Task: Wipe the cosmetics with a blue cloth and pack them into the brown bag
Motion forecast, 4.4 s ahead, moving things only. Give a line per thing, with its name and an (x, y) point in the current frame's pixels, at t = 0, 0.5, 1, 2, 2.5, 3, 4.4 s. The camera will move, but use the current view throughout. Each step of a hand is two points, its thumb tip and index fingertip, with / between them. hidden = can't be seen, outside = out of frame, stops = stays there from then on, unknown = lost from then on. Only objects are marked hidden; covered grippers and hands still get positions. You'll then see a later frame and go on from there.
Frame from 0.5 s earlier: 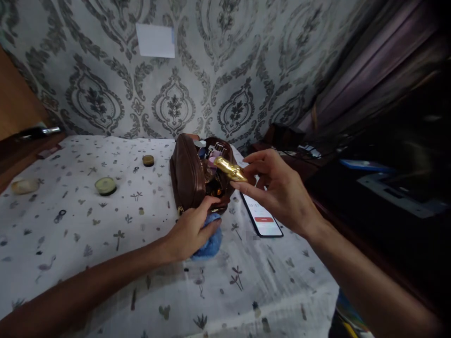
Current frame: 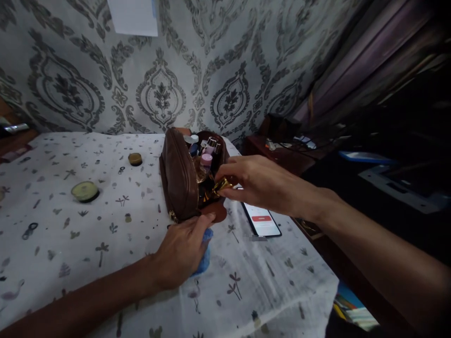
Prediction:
blue cloth: (203, 255) (205, 257) (204, 258) (192, 263) (189, 255) (188, 254) (162, 270)
gold cosmetic tube: (221, 185) (212, 195) (211, 197) (207, 193) stops
left hand: (207, 235)/(218, 218) (209, 239)/(219, 219) (209, 240)/(218, 220) (190, 228)/(199, 202) (192, 223)/(199, 200) (193, 221)/(197, 197) (174, 236)/(181, 221)
right hand: (222, 189)/(218, 186) (213, 195)/(212, 200) (217, 200)/(216, 201) (213, 196)/(212, 198) (216, 196)/(217, 197) (216, 198)/(214, 200) (213, 195)/(203, 192)

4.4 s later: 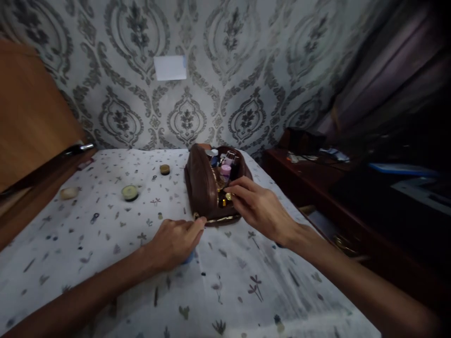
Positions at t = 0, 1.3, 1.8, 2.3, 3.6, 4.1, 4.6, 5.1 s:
blue cloth: (189, 257) (130, 192) (114, 183) (101, 176) (122, 188) (125, 191) (127, 194) (134, 209)
red lip gloss tube: (85, 164) (85, 164) hidden hidden (129, 183) (122, 185) (128, 183) (147, 200)
round jar with pale green lid: (130, 192) (130, 192) (130, 192) (130, 192) (130, 192) (145, 203) (148, 206) (157, 203)
left hand: (199, 230)/(204, 220) (128, 180)/(134, 179) unknown
right hand: (232, 197)/(223, 195) (155, 226)/(155, 225) (157, 226)/(155, 230) (157, 226)/(154, 230) (159, 230)/(152, 231) (159, 230)/(153, 230) (156, 223)/(148, 210) (159, 209)/(155, 194)

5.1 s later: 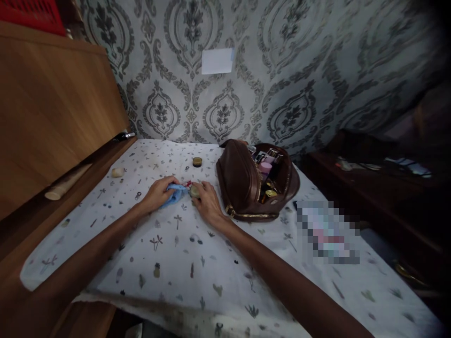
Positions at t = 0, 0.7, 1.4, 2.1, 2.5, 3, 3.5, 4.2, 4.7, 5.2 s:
blue cloth: (174, 193) (184, 206) (182, 216) (199, 208) (184, 210) (189, 209) (195, 209) (177, 205) (194, 209) (178, 212)
red lip gloss tube: (187, 187) (203, 207) (200, 203) (205, 205) (189, 201) (206, 207) (206, 209) (196, 208) (203, 214) (194, 213)
left hand: (174, 188)/(179, 186) (181, 196)/(192, 193) (180, 207)/(184, 212) (193, 208)/(199, 208) (181, 207)/(185, 210) (186, 211)/(191, 215) (193, 211)/(200, 211) (179, 202)/(185, 206) (192, 210)/(198, 213) (180, 213)/(185, 217)
right hand: (195, 197)/(192, 183) (197, 211)/(196, 204) (200, 208)/(203, 201) (199, 210)/(201, 205) (197, 209)/(202, 203) (198, 208)/(199, 200) (198, 214)/(195, 204) (196, 211)/(199, 198) (197, 219)/(193, 201) (193, 215)/(197, 209)

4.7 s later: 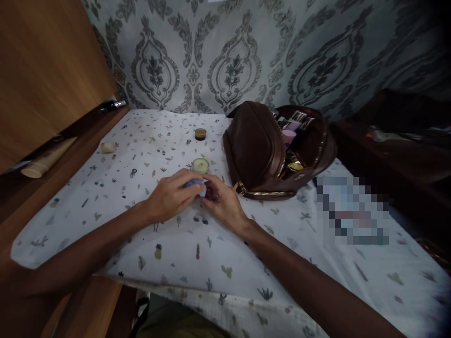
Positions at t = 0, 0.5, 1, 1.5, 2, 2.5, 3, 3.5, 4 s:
blue cloth: (197, 186) (178, 191) (186, 194) (169, 191) (176, 188) (195, 180) (199, 196) (271, 199) (288, 205)
red lip gloss tube: (209, 192) (198, 191) (201, 189) (198, 190) (198, 188) (206, 176) (223, 174) (403, 174) (345, 157)
left hand: (194, 188)/(202, 191) (180, 192)/(187, 196) (188, 193)/(195, 197) (183, 184)/(190, 184) (195, 165)/(193, 173) (209, 152)/(206, 163) (231, 161)/(216, 169) (309, 189)/(292, 171) (297, 206)/(305, 187)
right hand: (200, 198)/(196, 177) (196, 193)/(201, 187) (194, 197)/(198, 187) (197, 195)/(200, 187) (195, 196)/(203, 190) (199, 191)/(207, 186) (207, 184)/(214, 184) (367, 167)/(354, 160) (326, 163)/(328, 163)

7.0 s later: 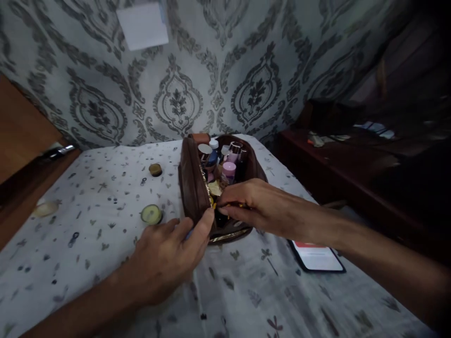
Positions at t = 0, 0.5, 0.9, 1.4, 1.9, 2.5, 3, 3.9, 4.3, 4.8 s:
blue cloth: hidden (111, 203) (96, 212) (80, 223) (88, 218) (98, 227) (108, 237) (128, 277) (128, 278) (133, 290)
small cream-colored jar: (46, 208) (46, 208) (64, 203) (86, 197) (95, 196) (123, 221) (128, 236) (157, 254) (154, 261) (164, 246)
left hand: (198, 236)/(211, 213) (112, 201)/(114, 195) (33, 203)/(38, 202) (77, 198)/(84, 191) (91, 196)/(95, 192) (115, 211)/(122, 211) (115, 247)/(124, 224) (128, 275)/(144, 267) (129, 270)/(143, 257) (137, 275)/(140, 265)
right hand: (219, 208)/(222, 219) (168, 271)/(156, 281) (151, 249)/(150, 256) (155, 250)/(156, 256) (154, 251)/(155, 259) (153, 252)/(154, 257) (132, 256)/(134, 232) (147, 265)/(147, 247) (143, 275)/(144, 255) (148, 262)/(155, 247)

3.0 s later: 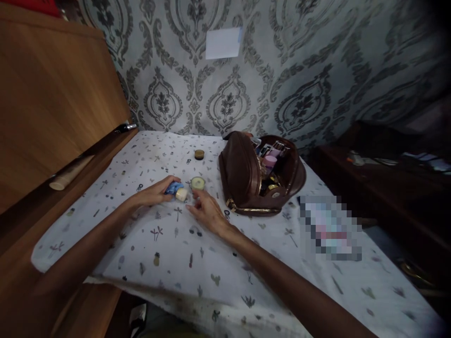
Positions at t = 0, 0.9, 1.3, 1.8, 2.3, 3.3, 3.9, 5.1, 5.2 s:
blue cloth: (173, 189) (197, 210) (194, 212) (195, 221) (199, 217) (191, 212) (191, 213) (191, 217) (191, 217)
small cream-colored jar: (182, 194) (207, 207) (206, 211) (210, 205) (211, 211) (206, 204) (204, 202) (201, 207) (202, 209)
left hand: (178, 196)/(182, 184) (196, 209)/(209, 206) (196, 207)/(205, 202) (200, 211)/(199, 209) (201, 215)/(207, 205) (199, 205)/(198, 198) (199, 207)/(201, 193) (204, 218)/(195, 207) (204, 221)/(196, 205)
right hand: (187, 206)/(188, 191) (199, 213)/(199, 203) (198, 217)/(198, 206) (202, 210)/(206, 203) (202, 216)/(202, 209) (199, 213)/(200, 196) (201, 208)/(204, 199) (200, 207)/(200, 206) (200, 204)/(201, 209)

